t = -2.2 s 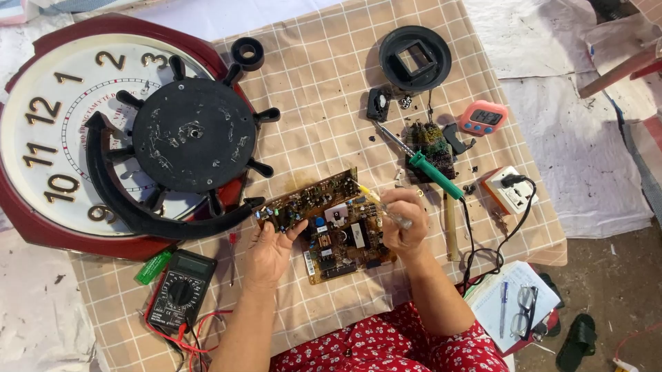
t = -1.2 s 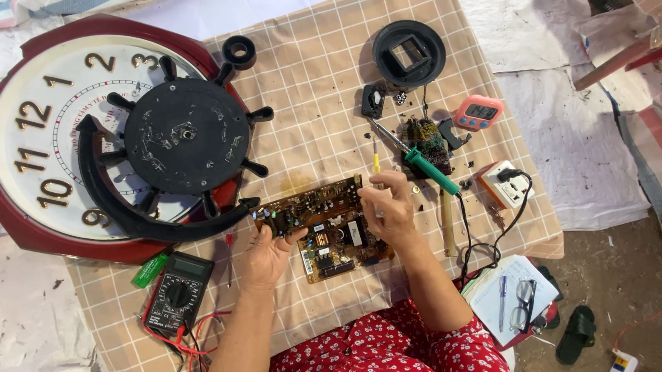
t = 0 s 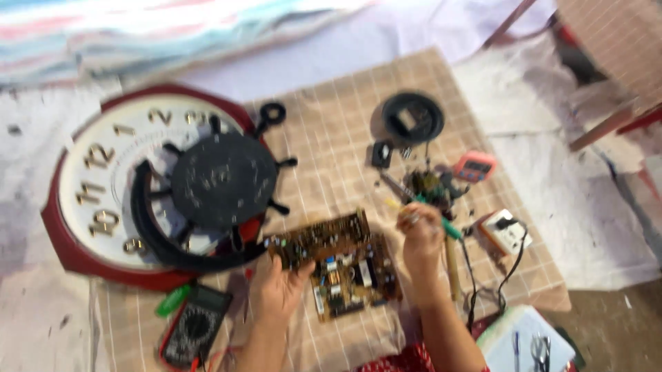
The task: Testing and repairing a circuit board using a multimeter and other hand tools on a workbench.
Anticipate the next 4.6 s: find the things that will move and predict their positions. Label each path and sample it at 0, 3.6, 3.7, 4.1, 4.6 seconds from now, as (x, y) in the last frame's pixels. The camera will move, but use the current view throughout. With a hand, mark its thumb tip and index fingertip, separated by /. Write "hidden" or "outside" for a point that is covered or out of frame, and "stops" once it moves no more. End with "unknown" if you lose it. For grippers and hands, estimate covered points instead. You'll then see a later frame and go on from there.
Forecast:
narrow brown circuit board: (319, 239) (352, 221) (354, 220) (351, 246) (330, 247)
left hand: (275, 257)/(275, 266) (234, 355)/(239, 345) (270, 293)/(267, 259) (305, 255)/(314, 230) (298, 257)/(303, 239)
right hand: (414, 220)/(414, 217) (402, 213)/(390, 208) (402, 211)/(393, 207) (387, 218)/(380, 209) (393, 212)/(387, 204)

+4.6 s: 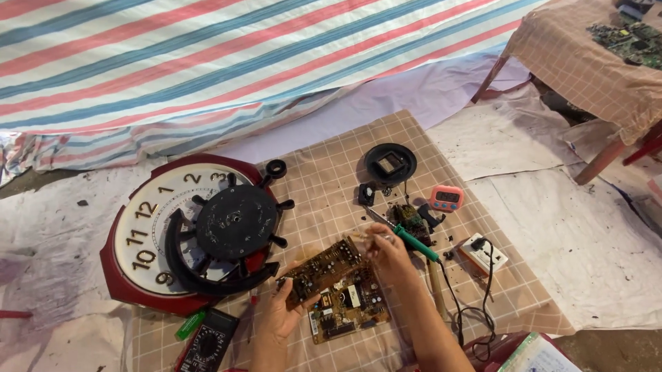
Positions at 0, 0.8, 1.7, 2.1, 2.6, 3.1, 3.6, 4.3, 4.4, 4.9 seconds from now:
narrow brown circuit board: (321, 271) (311, 269) (312, 267) (311, 264) (312, 268) (315, 277) (316, 275) (324, 232) (326, 227) (323, 233)
yellow and clear tester screwdriver: (370, 237) (390, 244) (376, 247) (377, 242) (376, 245) (381, 243) (386, 226) (369, 247) stops
left hand: (292, 278)/(298, 265) (280, 276)/(287, 258) (285, 273)/(291, 255) (283, 272)/(291, 254) (283, 274)/(290, 256) (286, 280)/(292, 264) (286, 282)/(292, 266) (304, 245)/(300, 231) (307, 239)/(302, 227) (292, 268)/(282, 261)
right hand: (374, 239)/(369, 232) (417, 230)/(399, 228) (400, 231)/(390, 233) (400, 229)/(390, 231) (394, 234)/(388, 233) (390, 235)/(389, 229) (390, 233)/(392, 231) (389, 262)/(376, 256) (392, 267)/(381, 261) (383, 281)/(372, 276)

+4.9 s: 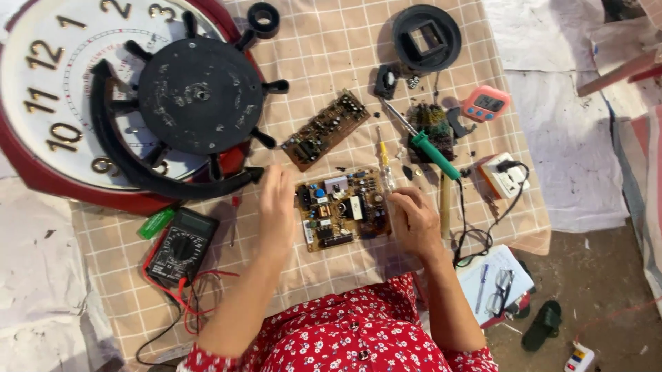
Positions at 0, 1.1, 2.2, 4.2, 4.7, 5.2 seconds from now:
yellow and clear tester screwdriver: (385, 161) (381, 156) (381, 156) (264, 209) (279, 195) (280, 194)
left hand: (290, 181)/(274, 165) (238, 364)/outside (310, 242)/(301, 217) (276, 215)/(273, 203) (286, 196)/(284, 185) (288, 192)/(285, 184)
right hand: (398, 204)/(387, 198) (382, 203)/(373, 195) (396, 237)/(380, 234) (384, 224)/(375, 217) (384, 218)/(375, 214) (384, 218)/(375, 213)

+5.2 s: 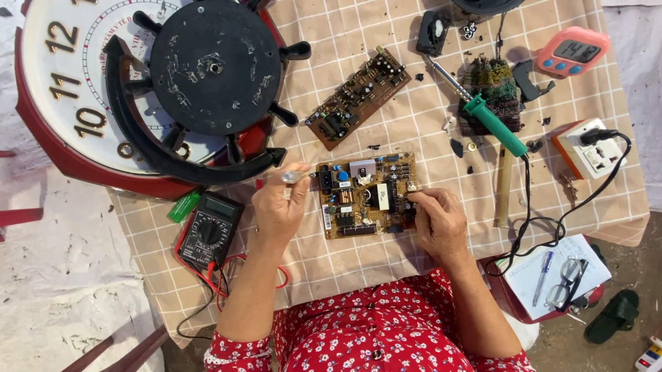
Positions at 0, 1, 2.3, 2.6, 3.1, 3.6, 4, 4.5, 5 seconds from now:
yellow and clear tester screwdriver: (298, 177) (305, 175) (291, 175) (293, 177) (302, 170) (300, 172) (303, 172) (300, 181) (312, 179)
left hand: (305, 176)/(302, 166) (320, 173)/(309, 170) (303, 170)/(298, 166) (309, 170)/(302, 172) (295, 175)/(315, 159) (308, 170)/(309, 168) (289, 175)/(311, 153) (282, 177)/(277, 168) (302, 176)/(295, 174)

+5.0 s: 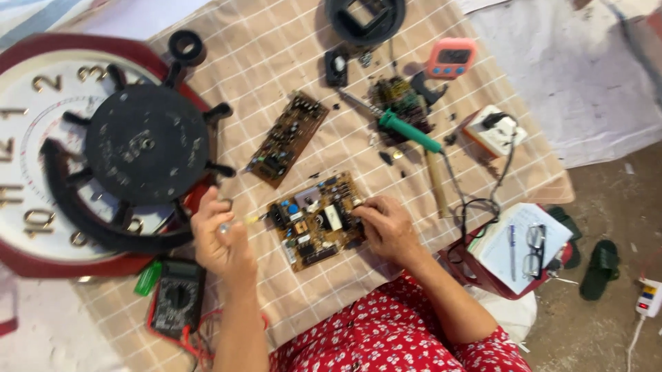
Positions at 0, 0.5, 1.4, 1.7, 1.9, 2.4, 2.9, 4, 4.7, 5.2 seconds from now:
left hand: (238, 222)/(234, 221) (223, 226)/(238, 207) (250, 213)/(242, 213) (224, 228)/(255, 228) (227, 204)/(248, 228) (215, 217)/(240, 225) (250, 211)/(233, 211) (250, 222)/(245, 217) (249, 220)/(240, 218) (241, 223)/(245, 214)

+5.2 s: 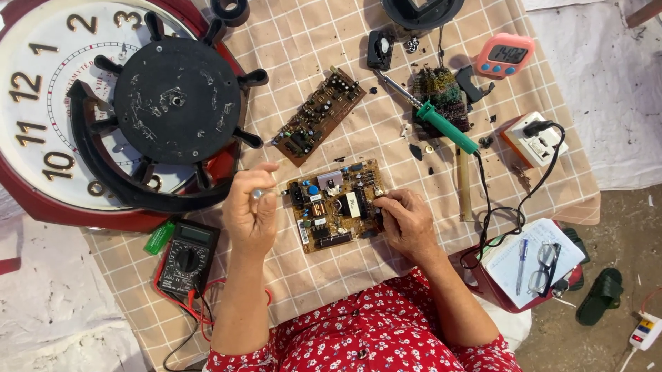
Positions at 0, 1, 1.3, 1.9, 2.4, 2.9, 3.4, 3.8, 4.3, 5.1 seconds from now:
yellow and clear tester screwdriver: (266, 193) (271, 192) (254, 198) (275, 202) (283, 203) (274, 197) (286, 201) (297, 200) (287, 204) (289, 201)
square power supply circuit board: (338, 206) (338, 206) (338, 206) (338, 206) (338, 206) (338, 206) (343, 211) (359, 213) stops
left hand: (272, 195)/(274, 186) (270, 196)/(279, 178) (265, 200)/(259, 193) (287, 209)/(283, 204) (289, 205)/(288, 202) (284, 204)/(283, 189) (298, 206)/(300, 196) (308, 209)/(312, 200) (297, 210)/(299, 203) (301, 204)/(298, 199)
right hand: (383, 208)/(375, 202) (384, 208)/(375, 202) (383, 207)/(373, 201) (384, 207)/(374, 202) (383, 210)/(374, 204) (385, 222)/(390, 201) (381, 223)/(387, 204) (397, 227)/(403, 208) (405, 204)/(401, 199) (374, 161)/(370, 158)

